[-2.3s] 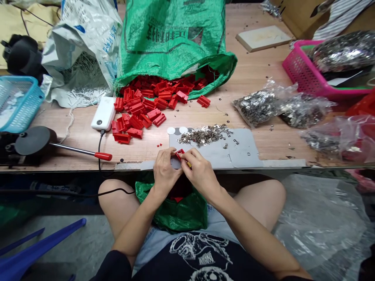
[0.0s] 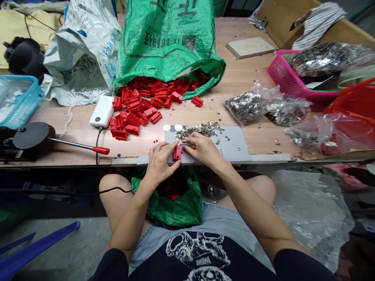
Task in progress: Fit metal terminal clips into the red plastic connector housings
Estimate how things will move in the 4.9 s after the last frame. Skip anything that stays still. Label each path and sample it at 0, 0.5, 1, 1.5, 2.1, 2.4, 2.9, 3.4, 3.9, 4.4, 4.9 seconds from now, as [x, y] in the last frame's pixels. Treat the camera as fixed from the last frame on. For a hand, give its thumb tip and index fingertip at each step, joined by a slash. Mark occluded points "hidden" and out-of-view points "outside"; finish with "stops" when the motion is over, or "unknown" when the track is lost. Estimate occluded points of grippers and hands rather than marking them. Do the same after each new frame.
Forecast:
small yellow-handled screwdriver: [191, 145] [189, 147] [191, 149] [193, 150] [183, 157] hidden hidden hidden hidden [190, 165] [190, 165]
left hand: [178, 160]/[179, 142] [179, 154]/[180, 150] [178, 154]/[179, 154] [177, 159]/[172, 146] [174, 159]/[171, 145] [173, 158]/[171, 146] [174, 158]/[173, 149] [177, 157]/[178, 158] [179, 155]/[179, 157] [179, 155]/[179, 157] [179, 156]/[180, 153]
right hand: [185, 145]/[182, 144] [180, 150]/[185, 155] [179, 149]/[183, 153] [182, 151]/[183, 152] [180, 157]/[178, 157] [179, 158]/[179, 158] [180, 157]/[179, 161] [188, 161]/[183, 155] [183, 161]/[179, 157] stops

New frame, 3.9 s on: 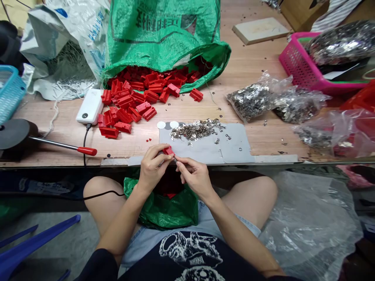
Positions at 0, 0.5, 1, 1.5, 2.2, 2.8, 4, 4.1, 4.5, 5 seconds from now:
red plastic connector housing: [196, 94] [196, 94] [196, 94] [196, 94] [196, 94] [196, 94] [167, 145] stops
small yellow-handled screwdriver: hidden [185, 168] [184, 168] [184, 169] hidden hidden [244, 137] [240, 136] [234, 145] [181, 142]
left hand: [172, 158]/[172, 159] [173, 157]/[173, 160] [172, 158]/[174, 155] [172, 156]/[175, 153] [170, 159]/[175, 161] [167, 197]/[171, 180] [174, 153]/[176, 141] [174, 153]/[175, 140] [175, 156]/[168, 139] [172, 156]/[161, 133]
right hand: [177, 164]/[173, 159] [176, 163]/[173, 161] [176, 165]/[173, 161] [176, 163]/[172, 161] [190, 157]/[188, 152] [203, 110]/[202, 107] [235, 136]/[233, 135] [233, 134]/[231, 135] [220, 141]/[219, 137] [172, 142]/[169, 141]

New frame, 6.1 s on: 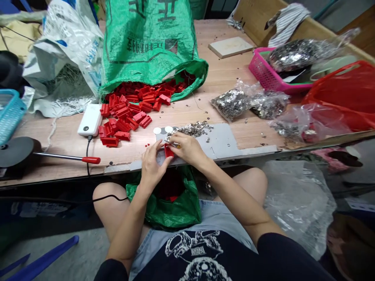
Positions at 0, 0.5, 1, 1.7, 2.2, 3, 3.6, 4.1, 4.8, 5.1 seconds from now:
small yellow-handled screwdriver: [175, 144] [176, 150] [178, 157] [187, 153] [194, 151] [189, 146] [185, 153] [183, 153] hidden hidden
left hand: [171, 157]/[162, 140] [174, 158]/[166, 146] [171, 156]/[167, 147] [171, 156]/[166, 147] [167, 158]/[160, 144] [173, 163]/[168, 149] [175, 161]/[165, 146] [171, 159]/[164, 141] [170, 159]/[167, 146] [173, 161]/[173, 153]
right hand: [169, 146]/[167, 147] [178, 150]/[171, 143] [172, 152]/[166, 150] [171, 152]/[167, 152] [185, 147]/[183, 144] [182, 146]/[180, 147] [177, 153]/[176, 154] [175, 155]/[176, 156] [174, 159]/[171, 160] [188, 158]/[182, 153]

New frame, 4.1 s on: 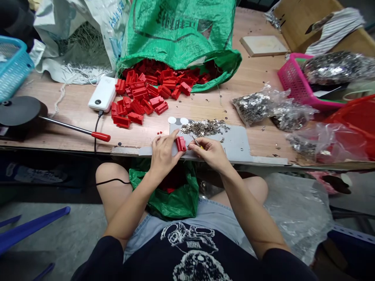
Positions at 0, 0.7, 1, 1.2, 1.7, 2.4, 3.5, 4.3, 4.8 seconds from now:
small yellow-handled screwdriver: [199, 146] hidden hidden hidden hidden [198, 161] hidden hidden [212, 147]
left hand: [182, 150]/[180, 130] [181, 150]/[181, 135] [185, 153]/[187, 144] [185, 149]/[185, 150] [186, 149]/[187, 150] [187, 150]/[189, 146] [185, 152]/[188, 155] [186, 185]/[188, 178] [180, 149]/[182, 137]
right hand: [190, 146]/[189, 148] [186, 150]/[183, 151] [203, 152]/[196, 145] [194, 158]/[189, 153] [191, 156]/[187, 151] [191, 155]/[187, 153] [208, 149]/[207, 146] [155, 114]/[156, 116] [205, 143]/[199, 141]

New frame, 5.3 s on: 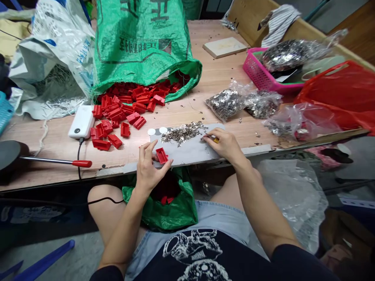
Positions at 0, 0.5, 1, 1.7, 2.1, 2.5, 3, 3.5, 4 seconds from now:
small yellow-handled screwdriver: [214, 139] [203, 141] [170, 152] [170, 153] [171, 152] [170, 154] [169, 156] [173, 155] [171, 152]
left hand: [169, 160]/[157, 141] [168, 162]/[159, 145] [168, 165]/[153, 143] [167, 165]/[153, 144] [167, 166]/[152, 144] [166, 165]/[153, 145] [167, 164]/[153, 147] [167, 164]/[155, 148] [165, 162]/[159, 151]
right hand: [205, 138]/[204, 138] [195, 141]/[194, 136] [163, 152]/[159, 152] [163, 153]/[160, 154] [165, 153]/[161, 154] [163, 153]/[158, 153] [163, 153]/[157, 152] [165, 153]/[160, 148] [164, 155]/[162, 148]

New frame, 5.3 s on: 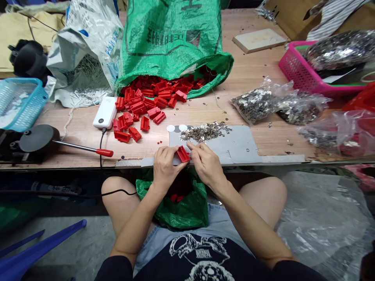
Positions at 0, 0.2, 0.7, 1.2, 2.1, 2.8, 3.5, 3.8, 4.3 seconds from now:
small yellow-handled screwdriver: hidden hidden hidden hidden hidden [200, 144] [193, 136] [191, 136] [187, 138]
left hand: [187, 159]/[179, 148] [187, 158]/[180, 148] [185, 156]/[180, 149] [184, 156]/[179, 149] [184, 156]/[178, 150] [190, 162]/[178, 147] [178, 162]/[181, 148] [178, 156]/[176, 147] [183, 158]/[172, 141]
right hand: [189, 152]/[182, 144] [190, 156]/[182, 146] [187, 155]/[181, 148] [184, 155]/[179, 151] [185, 155]/[180, 153] [194, 144]/[191, 140] [188, 136]/[183, 133] [185, 137]/[183, 137] [183, 139]/[183, 138]

